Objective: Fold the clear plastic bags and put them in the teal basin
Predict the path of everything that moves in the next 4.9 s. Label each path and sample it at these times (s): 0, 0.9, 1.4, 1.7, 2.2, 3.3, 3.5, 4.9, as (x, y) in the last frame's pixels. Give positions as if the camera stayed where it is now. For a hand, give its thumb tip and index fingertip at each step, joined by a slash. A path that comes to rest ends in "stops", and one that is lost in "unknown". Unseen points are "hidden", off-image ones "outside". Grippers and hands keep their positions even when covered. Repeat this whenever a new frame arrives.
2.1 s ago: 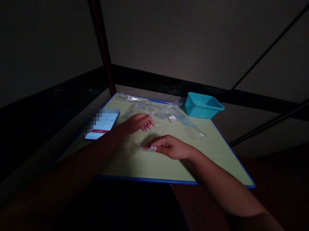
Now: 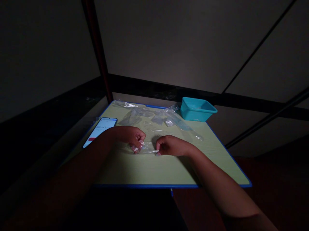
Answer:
left hand: (143, 149)/(140, 145) (146, 148)/(145, 145) (143, 157)/(145, 156) (149, 153)/(150, 150) (149, 149)/(153, 148) (143, 142)/(147, 141) (147, 136)/(149, 132) (148, 149)/(151, 126)
right hand: (157, 156)/(157, 154) (159, 159)/(159, 156) (157, 150)/(160, 153) (155, 152)/(157, 154) (154, 161)/(144, 158) (156, 162)/(143, 156) (154, 165)/(143, 157) (157, 161)/(150, 160)

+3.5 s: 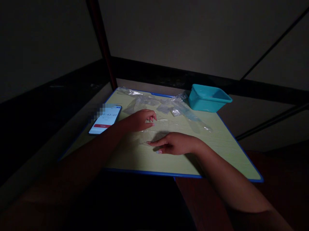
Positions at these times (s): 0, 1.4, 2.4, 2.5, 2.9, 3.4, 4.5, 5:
left hand: (152, 124)/(155, 121) (153, 138)/(157, 114) (146, 150)/(154, 119) (147, 148)/(155, 118) (152, 128)/(153, 111) (155, 128)/(154, 113) (149, 107)/(153, 108) (159, 118)/(158, 124)
right hand: (159, 154)/(148, 145) (163, 150)/(155, 149) (157, 155)/(155, 122) (159, 152)/(156, 122) (169, 120)/(172, 119) (164, 125)/(169, 123) (162, 122)/(161, 128) (168, 114)/(168, 122)

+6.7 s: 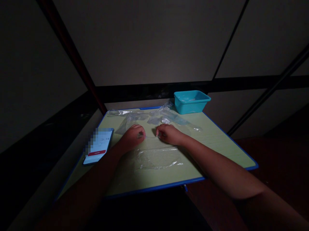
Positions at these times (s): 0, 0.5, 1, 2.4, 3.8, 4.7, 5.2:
clear plastic bag: (152, 151) (152, 151) (152, 151) (145, 149) (144, 152) (150, 150) (150, 144)
left hand: (143, 136)/(144, 137) (143, 138)/(143, 140) (147, 130)/(148, 137) (132, 114)/(140, 127) (147, 125)/(152, 139) (146, 151)/(147, 148) (143, 146)/(143, 146)
right hand: (161, 137)/(157, 136) (166, 136)/(164, 136) (160, 131)/(156, 132) (156, 179)/(141, 176) (172, 188)/(149, 173) (159, 144)/(154, 148) (162, 141)/(159, 139)

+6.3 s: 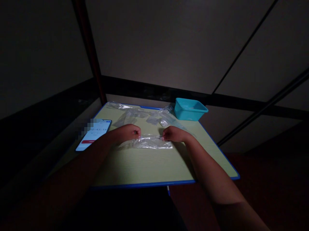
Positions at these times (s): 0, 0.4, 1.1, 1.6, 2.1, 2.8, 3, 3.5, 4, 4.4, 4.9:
left hand: (141, 138)/(139, 140) (144, 128)/(140, 138) (140, 140)/(139, 140) (140, 137)/(139, 137) (141, 135)/(139, 135) (151, 138)/(156, 133) (148, 141)/(156, 137) (147, 142)/(154, 138) (148, 143)/(154, 137) (147, 143)/(153, 136) (145, 143)/(152, 136)
right hand: (162, 139)/(165, 141) (163, 137)/(164, 139) (162, 136)/(165, 139) (164, 136)/(165, 138) (166, 134)/(166, 136) (163, 135)/(165, 135) (163, 135)/(165, 135) (163, 137)/(171, 142) (167, 148)/(169, 145) (171, 150)/(170, 148) (171, 144)/(172, 143)

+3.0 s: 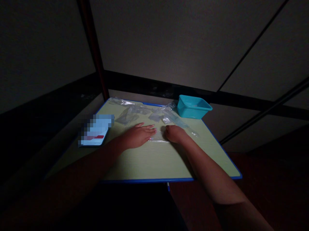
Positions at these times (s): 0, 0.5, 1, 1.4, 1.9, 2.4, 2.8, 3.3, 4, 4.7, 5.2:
right hand: (165, 132)/(167, 132) (165, 134)/(173, 140) (169, 145)/(171, 142) (173, 148)/(172, 145) (173, 142)/(174, 141) (159, 129)/(159, 135) (160, 134)/(164, 142) (159, 126)/(157, 131) (162, 126)/(161, 131) (164, 130)/(167, 134) (158, 136)/(159, 139)

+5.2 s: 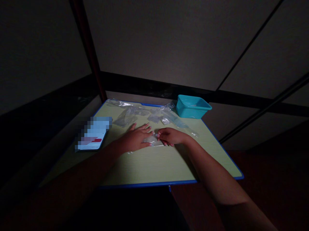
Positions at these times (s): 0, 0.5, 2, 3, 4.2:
left hand: (150, 144)/(154, 134) (151, 142)/(155, 134) (141, 147)/(137, 144) (140, 144)/(136, 140) (146, 133)/(145, 129)

